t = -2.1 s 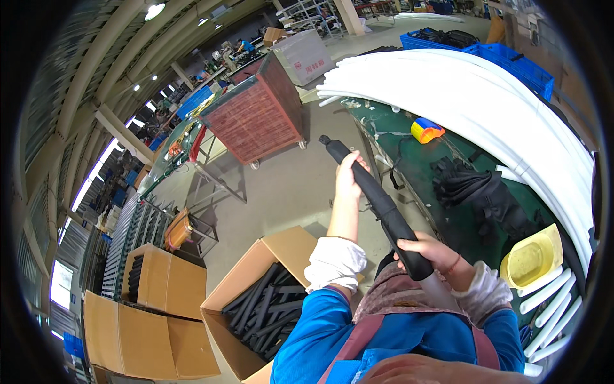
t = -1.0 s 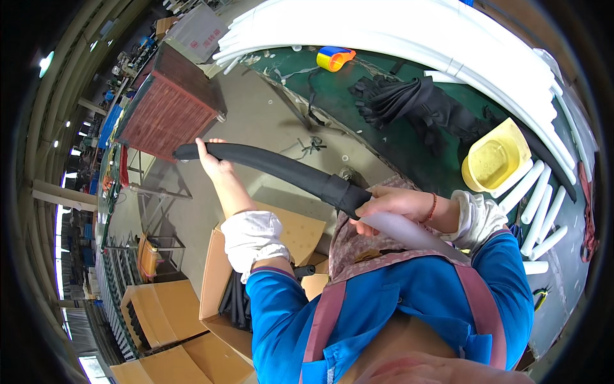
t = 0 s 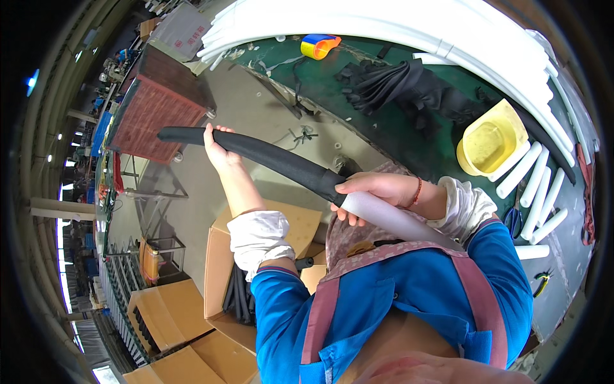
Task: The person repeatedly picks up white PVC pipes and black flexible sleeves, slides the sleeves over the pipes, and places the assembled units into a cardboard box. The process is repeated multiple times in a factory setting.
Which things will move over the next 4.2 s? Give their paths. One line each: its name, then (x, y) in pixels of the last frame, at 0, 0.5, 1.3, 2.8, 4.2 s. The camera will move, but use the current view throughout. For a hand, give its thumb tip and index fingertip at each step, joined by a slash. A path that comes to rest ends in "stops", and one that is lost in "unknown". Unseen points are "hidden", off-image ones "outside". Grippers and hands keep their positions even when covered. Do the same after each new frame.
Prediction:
white foam tube: (389, 217) (393, 224) (394, 219) (354, 133) (358, 182)
black fabric sleeve: (264, 154) (263, 149) (270, 150) (339, 211) (344, 230)
blue-handled scissors: (513, 219) (513, 219) hidden (513, 223) (412, 202)
left hand: (208, 123)/(213, 129) (221, 121)/(225, 125) (236, 124)/(240, 128) (345, 166)/(351, 164) (329, 163)/(360, 168)
right hand: (339, 188)/(339, 210) (335, 214)/(346, 198) (353, 208)/(358, 214) (512, 220)/(518, 211) (394, 215)/(390, 199)

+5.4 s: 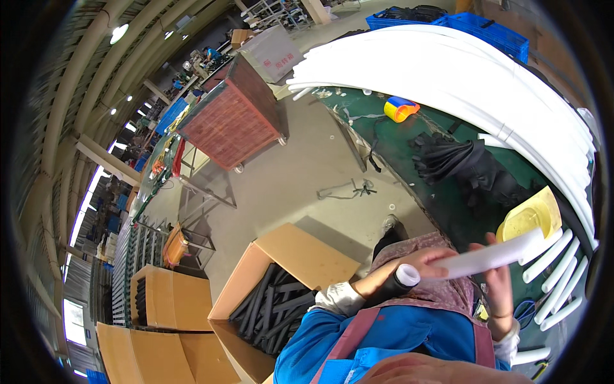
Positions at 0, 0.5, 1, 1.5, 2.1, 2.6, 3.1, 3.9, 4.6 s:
white foam tube: (408, 276) (400, 270) (337, 190) (143, 256) hidden hidden hidden hidden hidden
black fabric sleeve: (386, 291) (382, 290) (336, 254) (278, 261) (408, 248) (408, 253) (408, 251) (406, 256) (423, 251)
short white tube offcut: (485, 257) (535, 282) (561, 295) stops
left hand: (446, 271)/(457, 254) (378, 284)/(420, 269) (355, 199)/(334, 168) (154, 274)/(148, 231) (360, 185)/(366, 191) (374, 203)/(376, 197) (387, 218)/(384, 215) (377, 228)/(380, 225) (392, 243)/(390, 227)

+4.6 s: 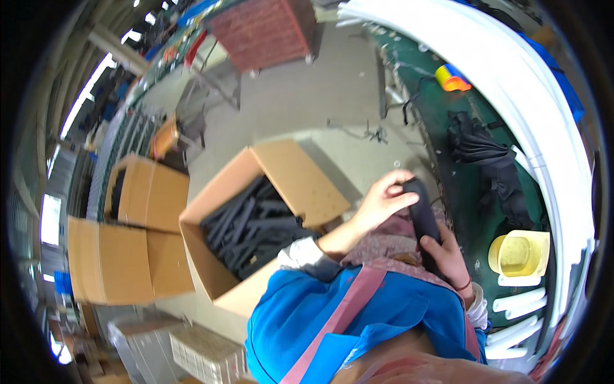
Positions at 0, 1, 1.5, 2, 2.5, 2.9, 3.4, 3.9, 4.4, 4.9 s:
black fabric sleeve: (424, 221) (288, 225) hidden hidden hidden hidden hidden hidden hidden hidden
white foam tube: hidden hidden (546, 190) hidden (525, 249) (546, 248) (555, 296) (495, 217) (480, 185) (484, 252)
left hand: (412, 200)/(414, 183) (261, 187)/(247, 176) (341, 195)/(340, 187) (422, 205)/(424, 198) (509, 270)/(510, 262) (505, 310)/(509, 304) (464, 326)/(464, 323) (504, 182)/(520, 189) (467, 263)/(463, 267) (464, 165)/(462, 161)
right hand: (422, 240)/(420, 227) (498, 196)/(501, 193) (547, 194)/(553, 187) unknown

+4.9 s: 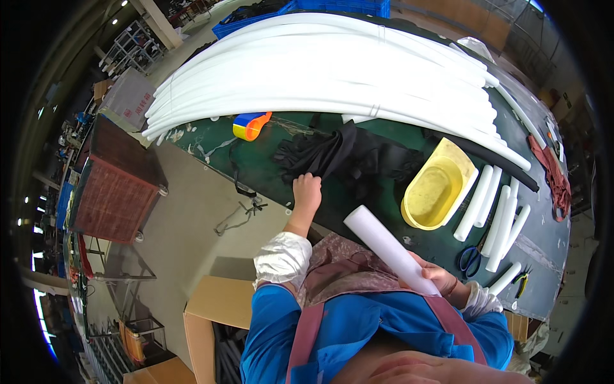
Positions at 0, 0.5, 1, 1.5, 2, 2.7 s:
white foam tube: (391, 250) (398, 245) (349, 266) (336, 269) stops
black fabric sleeve: (324, 161) (289, 87) (216, 246) (298, 278) (297, 273) (299, 268)
left hand: (321, 182)/(316, 182) (221, 41)/(214, 40) (228, 272)/(218, 272) (290, 273)/(297, 267) (295, 272)/(298, 266) (301, 267)/(299, 269)
right hand: (424, 272)/(393, 253) (416, 264)/(388, 260) (328, 274)/(315, 271) (293, 261)/(287, 258) (302, 266)/(297, 262) (311, 268)/(302, 264)

